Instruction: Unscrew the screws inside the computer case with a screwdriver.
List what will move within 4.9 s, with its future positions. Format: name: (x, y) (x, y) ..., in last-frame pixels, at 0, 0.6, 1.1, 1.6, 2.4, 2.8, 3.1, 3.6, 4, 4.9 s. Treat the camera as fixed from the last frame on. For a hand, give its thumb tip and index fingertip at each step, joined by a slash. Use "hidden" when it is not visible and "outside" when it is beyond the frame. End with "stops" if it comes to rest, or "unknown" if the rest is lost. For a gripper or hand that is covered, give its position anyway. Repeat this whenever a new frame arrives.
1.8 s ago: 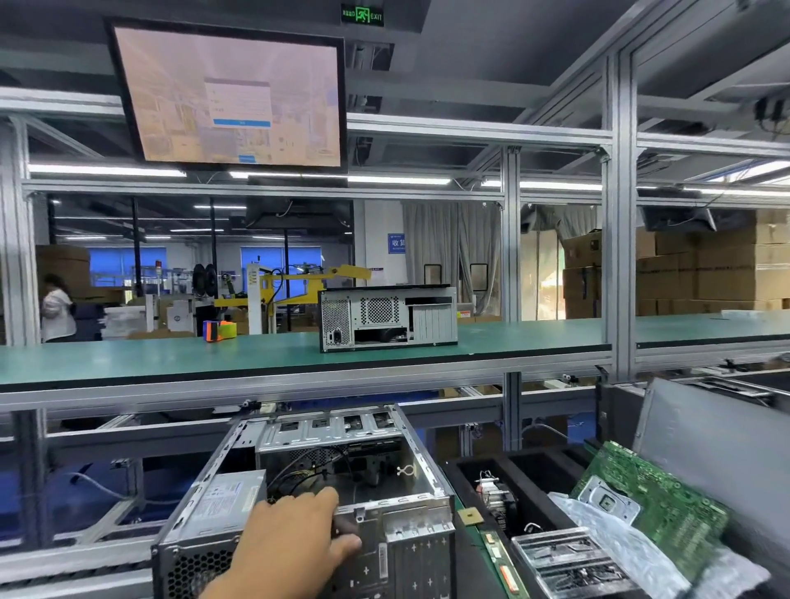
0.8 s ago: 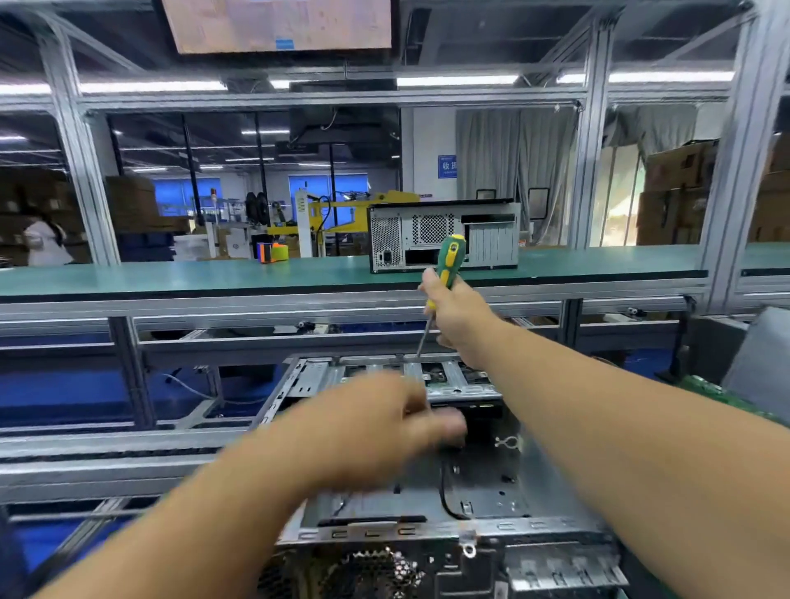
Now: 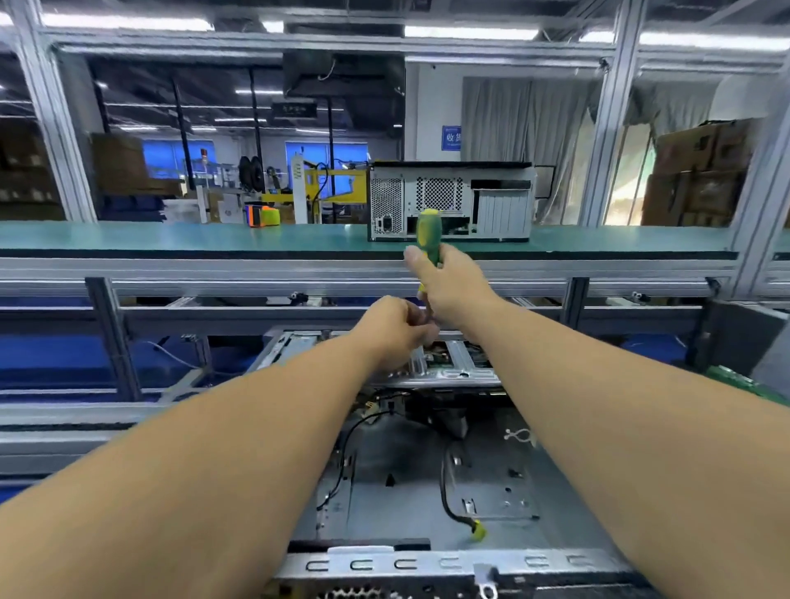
green and yellow screwdriver: (427, 269) (425, 284) (430, 284) (432, 286) (429, 283) (421, 283) (432, 281) (427, 280) (436, 279) (427, 278)
left hand: (434, 333)/(416, 344) (435, 336)/(420, 348) (434, 339)/(433, 348) (433, 327)/(428, 343) (441, 328)/(416, 338) (442, 328)/(425, 341) (427, 329)/(431, 340) (430, 334)/(432, 340) (436, 336)/(433, 342) (436, 340)/(426, 344)
right hand: (409, 245)/(414, 264) (406, 272)/(422, 248) (410, 259)/(434, 213) (427, 253)/(418, 225) (409, 252)/(423, 214) (408, 262)/(417, 216) (433, 258)/(434, 214) (431, 270)/(434, 226) (406, 278)/(426, 250) (410, 289)/(415, 264)

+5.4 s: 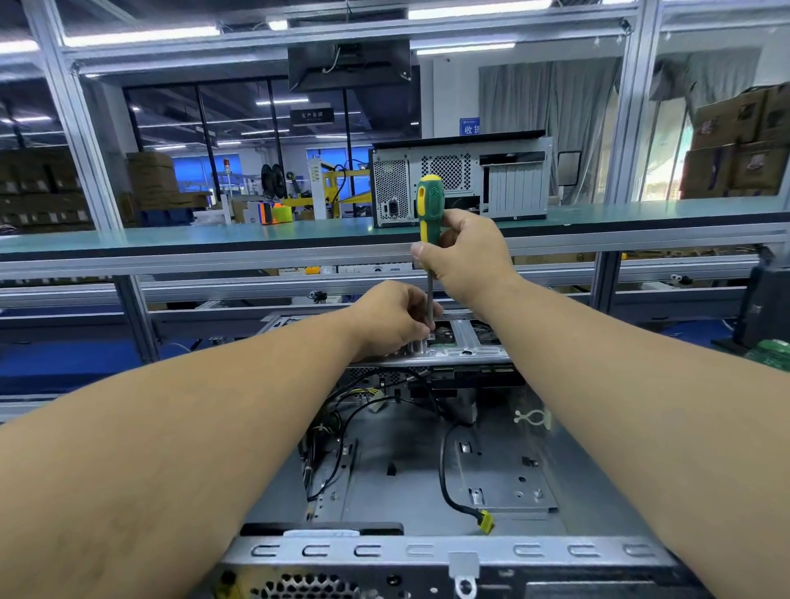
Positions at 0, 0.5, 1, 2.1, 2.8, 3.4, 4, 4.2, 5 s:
green and yellow screwdriver: (430, 241) (498, 238) (512, 243) (505, 246) (504, 251) (502, 251) (510, 248) (507, 249) (498, 253)
left hand: (422, 330)/(432, 328) (434, 324)/(428, 333) (415, 295)/(432, 286) (505, 311)/(498, 322) (504, 310)/(500, 323) (505, 295)/(500, 309) (508, 294)/(510, 305) (509, 296)/(495, 311) (512, 297)/(485, 310)
right hand: (414, 245)/(419, 230) (483, 235)/(489, 235) (496, 240)/(507, 236) (481, 252)/(510, 219) (469, 219)/(523, 221) (480, 222)/(505, 223) (497, 219)/(506, 224) (471, 217)/(500, 229) (461, 210)/(484, 217)

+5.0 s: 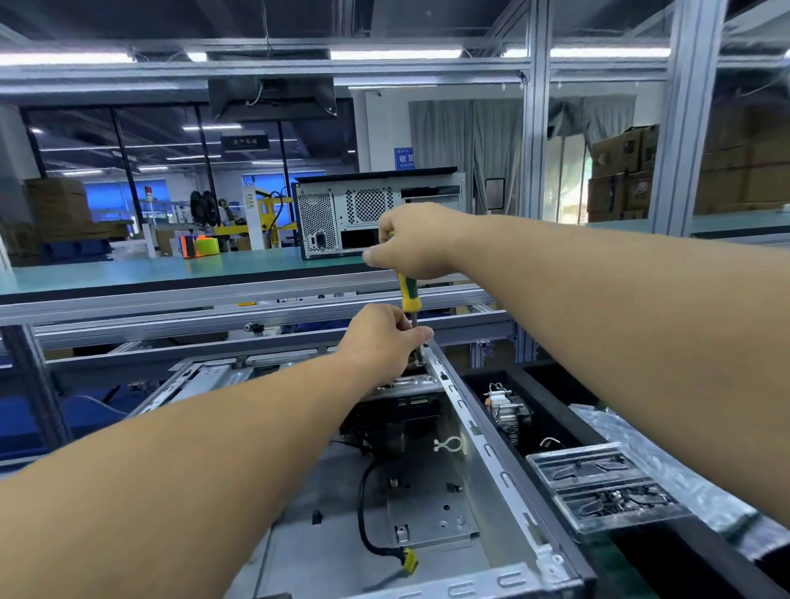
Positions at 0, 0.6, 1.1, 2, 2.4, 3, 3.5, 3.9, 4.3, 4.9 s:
green and yellow screwdriver: (409, 287) (403, 289) (400, 290) (408, 276) (417, 284) (414, 286) (409, 287) (409, 278) (403, 257) (340, 290)
left hand: (427, 327)/(402, 341) (430, 330)/(400, 341) (430, 335)/(401, 345) (414, 354)/(419, 356) (420, 334)/(417, 344) (418, 330)/(420, 341) (427, 324)/(408, 341) (412, 354)/(414, 355) (402, 335)/(386, 349) (322, 346)/(333, 350)
right hand: (370, 248)/(394, 253) (361, 245)/(403, 253) (366, 246)/(404, 254) (389, 233)/(398, 246) (397, 242)/(405, 247) (400, 242)/(408, 250) (392, 254)/(392, 238) (394, 242)/(392, 228) (388, 219)/(390, 206) (321, 247)/(333, 232)

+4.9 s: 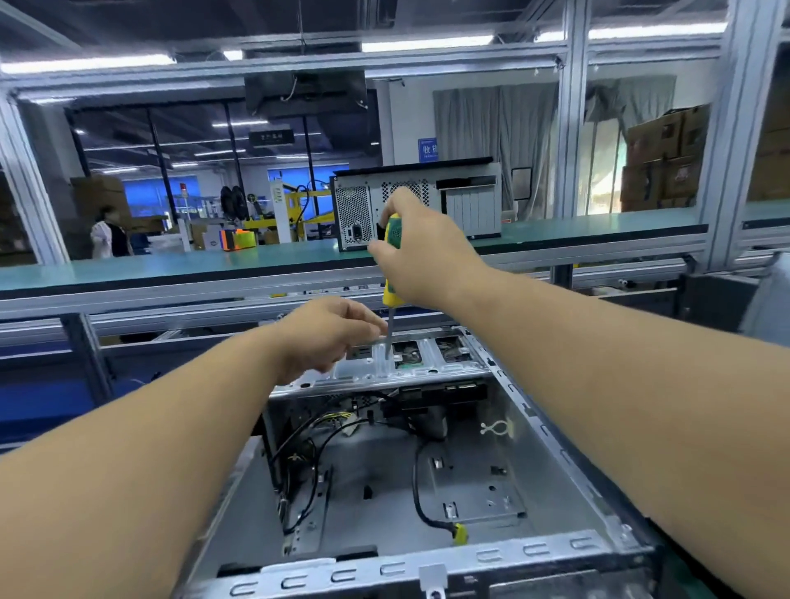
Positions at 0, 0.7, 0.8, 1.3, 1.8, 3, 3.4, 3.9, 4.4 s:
left hand: (373, 333)/(383, 337) (405, 339)/(380, 349) (403, 337)/(379, 347) (402, 335)/(394, 351) (404, 341)/(377, 355) (411, 348)/(380, 358) (406, 347)/(387, 354) (411, 349)/(398, 355) (412, 343)/(397, 350)
right hand: (375, 237)/(387, 223) (365, 251)/(376, 229) (359, 253)/(371, 228) (366, 240)/(384, 234) (371, 250)/(365, 228) (383, 272)/(383, 217) (388, 270)/(392, 213) (397, 274)/(388, 214) (397, 277)/(385, 213)

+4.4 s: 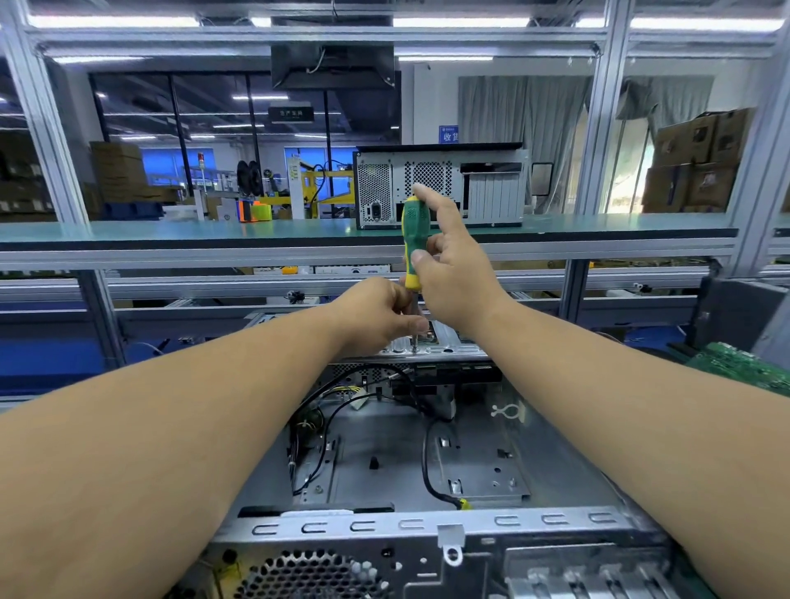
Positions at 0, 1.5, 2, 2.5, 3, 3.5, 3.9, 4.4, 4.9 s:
green and yellow screwdriver: (413, 263) (443, 241) (504, 254) (497, 258) (497, 259) (497, 257) (504, 257) (494, 256) (495, 264)
left hand: (430, 321)/(413, 328) (417, 342)/(413, 346) (422, 342)/(408, 349) (421, 340)/(402, 347) (390, 267)/(379, 281) (335, 249)/(333, 262) (447, 292)/(426, 311) (444, 313)/(429, 330) (434, 311)/(419, 330)
right hand: (421, 252)/(415, 186) (436, 232)/(461, 167) (501, 245)/(525, 183) (489, 249)/(512, 188) (482, 253)/(502, 194) (487, 251)/(502, 198) (490, 251)/(514, 199) (475, 259)/(501, 204) (467, 229)/(488, 214)

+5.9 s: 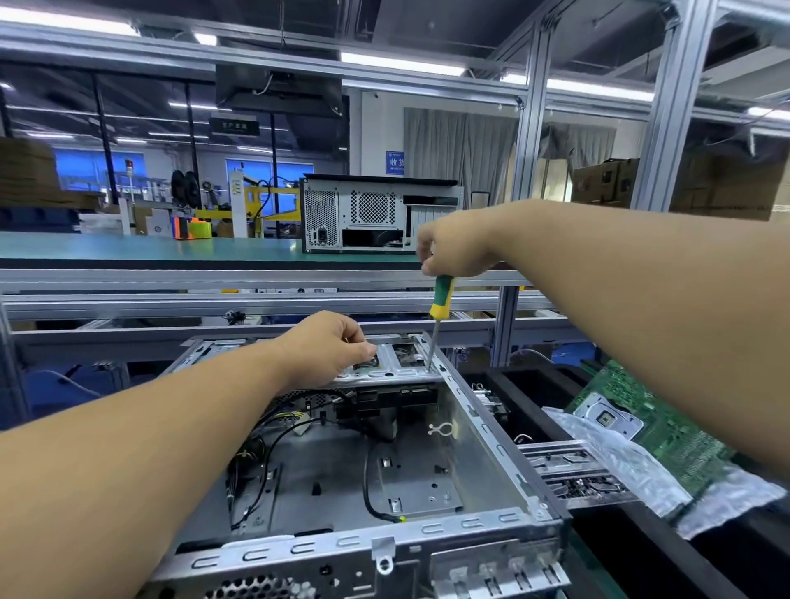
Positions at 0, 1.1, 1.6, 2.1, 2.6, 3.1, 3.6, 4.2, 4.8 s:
green and yellow screwdriver: (443, 295) (443, 292) (432, 295) (436, 294) (434, 294) (424, 295) (430, 294) (433, 275) (438, 241)
left hand: (375, 345)/(359, 360) (430, 341)/(418, 343) (447, 344)/(418, 345) (439, 345)/(417, 348) (436, 344)/(421, 351) (439, 344)/(413, 349) (431, 350)/(424, 356) (406, 361)/(419, 343) (390, 315)/(390, 342)
right hand: (429, 265)/(433, 266) (447, 263)/(432, 260) (403, 253)/(427, 253) (411, 272)/(433, 270) (429, 274)/(430, 272) (401, 269)/(417, 262) (416, 266)/(426, 269) (423, 246)/(419, 245) (438, 217)/(447, 209)

